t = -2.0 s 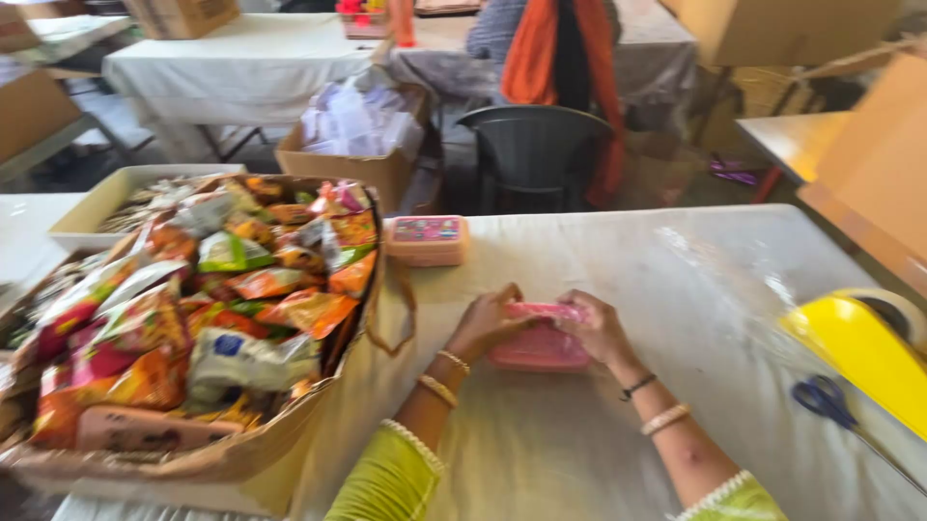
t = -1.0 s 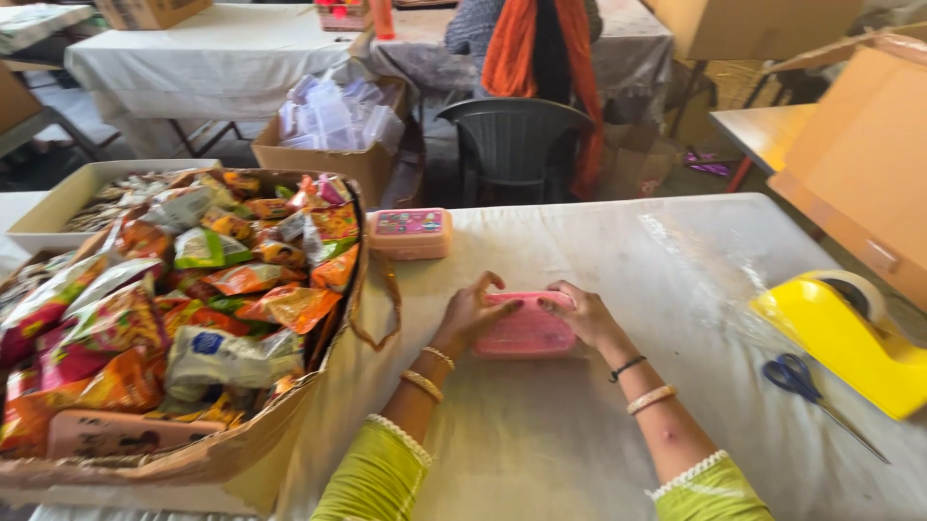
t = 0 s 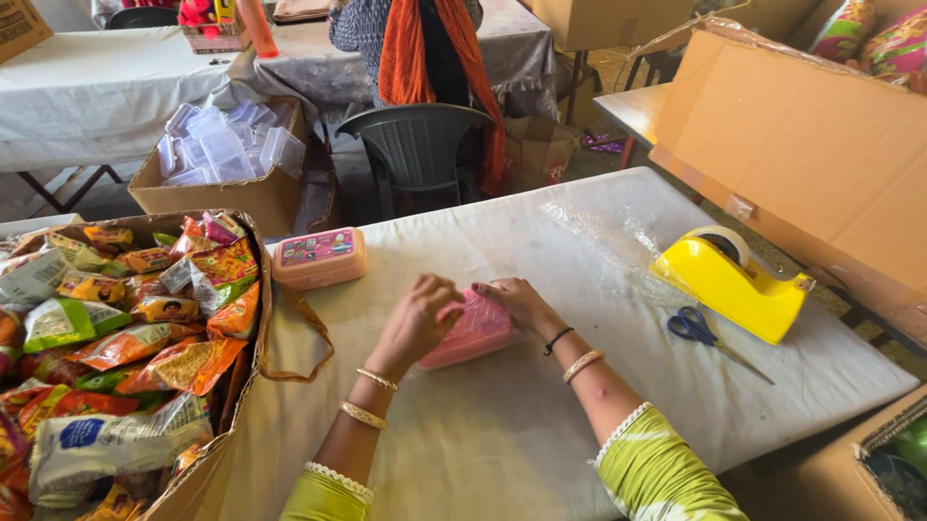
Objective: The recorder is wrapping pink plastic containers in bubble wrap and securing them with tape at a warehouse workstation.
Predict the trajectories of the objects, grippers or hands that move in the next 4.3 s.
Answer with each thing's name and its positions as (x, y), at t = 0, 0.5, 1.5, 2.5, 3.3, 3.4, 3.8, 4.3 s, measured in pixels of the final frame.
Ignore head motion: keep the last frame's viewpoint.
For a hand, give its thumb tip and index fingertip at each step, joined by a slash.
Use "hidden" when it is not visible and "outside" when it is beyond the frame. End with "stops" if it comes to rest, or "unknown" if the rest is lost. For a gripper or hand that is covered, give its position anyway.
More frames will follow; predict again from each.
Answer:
right hand: (474, 285)/(494, 308) (554, 235)/(550, 241) (776, 255)/(775, 260) (804, 277)/(797, 273) (583, 259)/(585, 261) (516, 274)/(522, 276) (476, 285)/(472, 284) (477, 282)/(473, 281)

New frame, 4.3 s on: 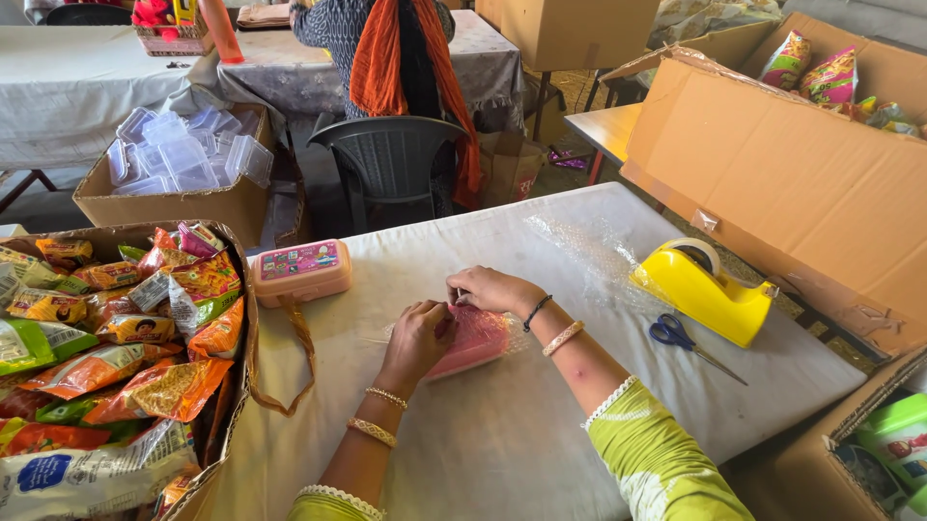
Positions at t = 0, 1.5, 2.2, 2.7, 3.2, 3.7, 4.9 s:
pink container in bubble wrap: (463, 339) (465, 336) (463, 338) (452, 336) (453, 344) (424, 287) (436, 318)
left hand: (452, 324)/(443, 326) (452, 321)/(454, 312) (453, 320)/(452, 313) (430, 312)/(422, 301) (446, 346)/(423, 314) (415, 304)/(381, 275) (431, 291)/(419, 269)
right hand: (459, 302)/(455, 301) (460, 306)/(455, 303) (450, 298)/(459, 307) (485, 244)/(480, 263) (473, 301)/(469, 297) (505, 243)/(471, 252) (449, 278)/(435, 269)

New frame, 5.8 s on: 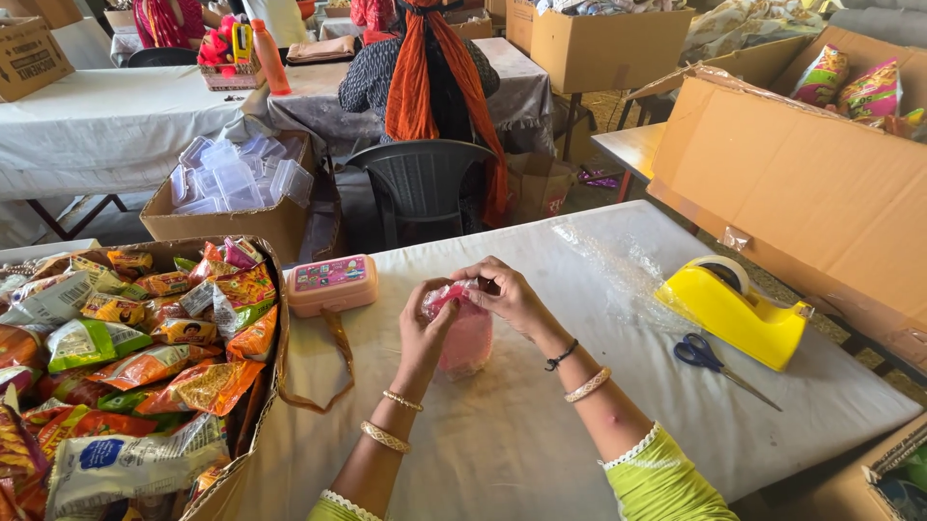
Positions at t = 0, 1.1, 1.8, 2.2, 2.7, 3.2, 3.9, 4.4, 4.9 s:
left hand: (454, 302)/(451, 283) (461, 310)/(456, 296) (459, 308)/(453, 300) (461, 308)/(456, 296) (460, 306)/(452, 282) (460, 304)/(459, 295) (456, 310)/(465, 288) (453, 310)/(460, 280) (456, 319)/(467, 300)
right hand: (463, 293)/(452, 279) (468, 284)/(466, 278) (469, 290)/(452, 264) (467, 290)/(453, 278) (472, 296)/(464, 289) (470, 294)/(470, 283) (462, 297)/(468, 281) (467, 305)/(462, 296) (466, 302)/(473, 282)

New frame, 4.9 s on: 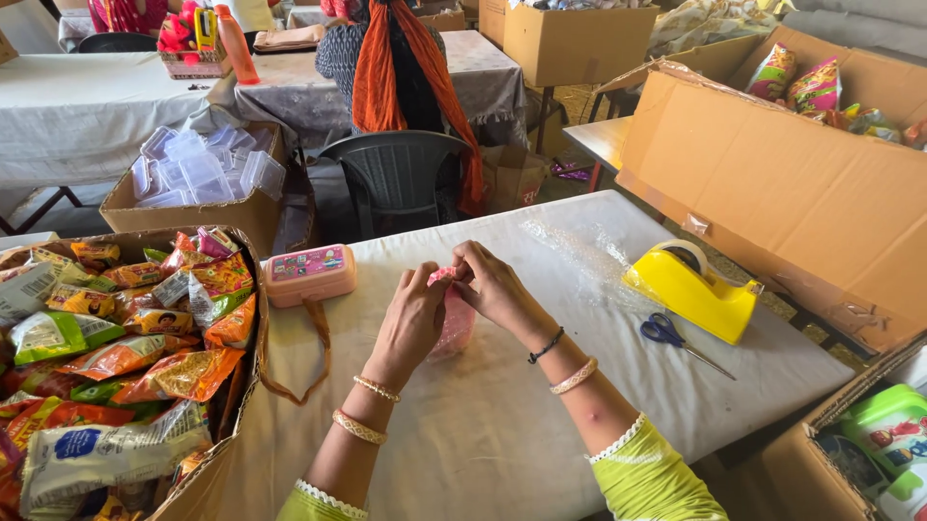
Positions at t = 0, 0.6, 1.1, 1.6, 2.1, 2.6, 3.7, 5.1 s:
right hand: (451, 283)/(458, 263) (467, 281)/(475, 269) (630, 259)/(636, 249) (746, 274)/(740, 274) (735, 262)/(737, 266) (754, 289)/(758, 301) (470, 267)/(475, 271) (461, 270)/(454, 266)

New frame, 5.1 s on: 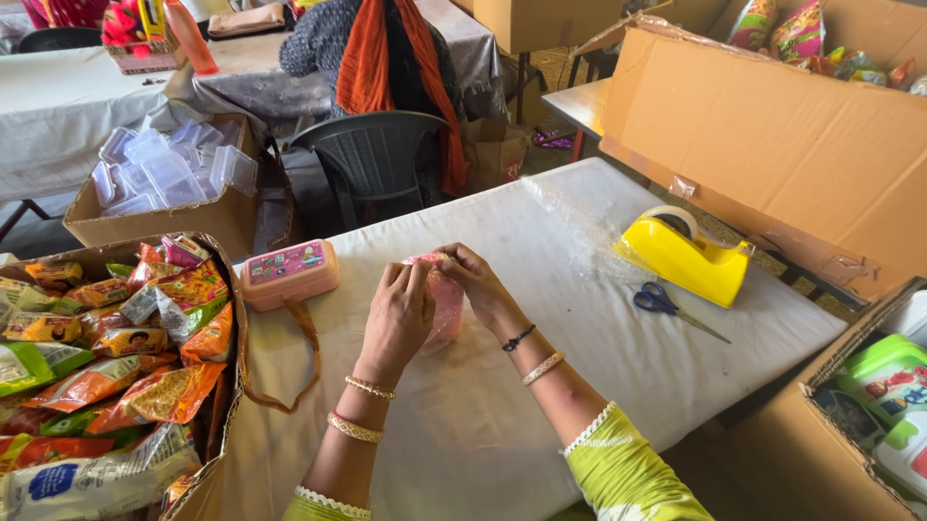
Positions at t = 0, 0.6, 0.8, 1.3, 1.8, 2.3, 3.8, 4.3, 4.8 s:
right hand: (439, 260)/(432, 256) (440, 273)/(433, 257) (440, 275)/(433, 264) (421, 284)/(426, 274) (432, 274)/(432, 262) (428, 269)/(422, 260) (424, 254)/(425, 238) (430, 259)/(426, 255) (429, 261)/(423, 255)

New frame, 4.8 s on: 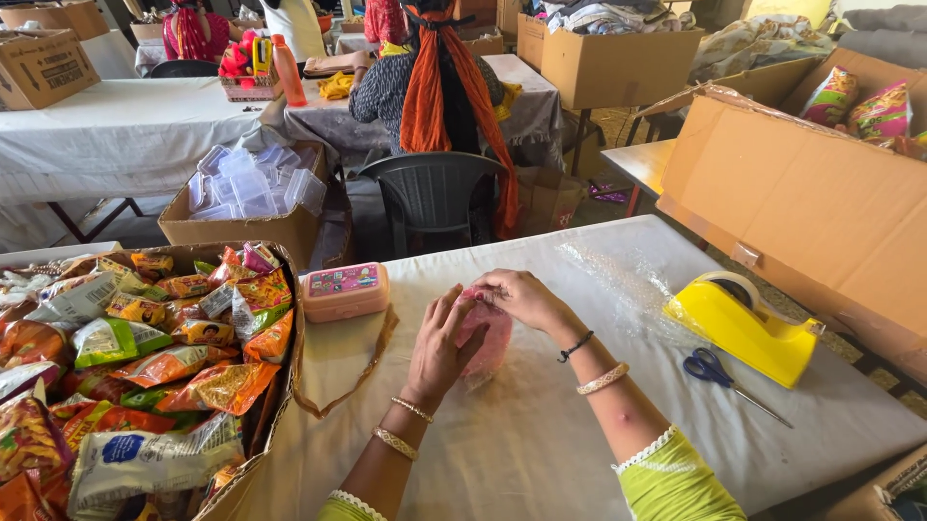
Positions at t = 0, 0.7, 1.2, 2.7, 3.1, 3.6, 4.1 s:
left hand: (484, 328)/(475, 294) (483, 328)/(472, 298) (485, 327)/(472, 301) (484, 327)/(473, 299) (485, 327)/(474, 302) (484, 328)/(474, 306) (483, 333)/(474, 317)
right hand: (478, 294)/(472, 288) (476, 288)/(476, 289) (478, 298)/(473, 290) (482, 290)/(479, 286) (490, 294)/(479, 287) (487, 296)/(477, 290) (493, 305)/(475, 290)

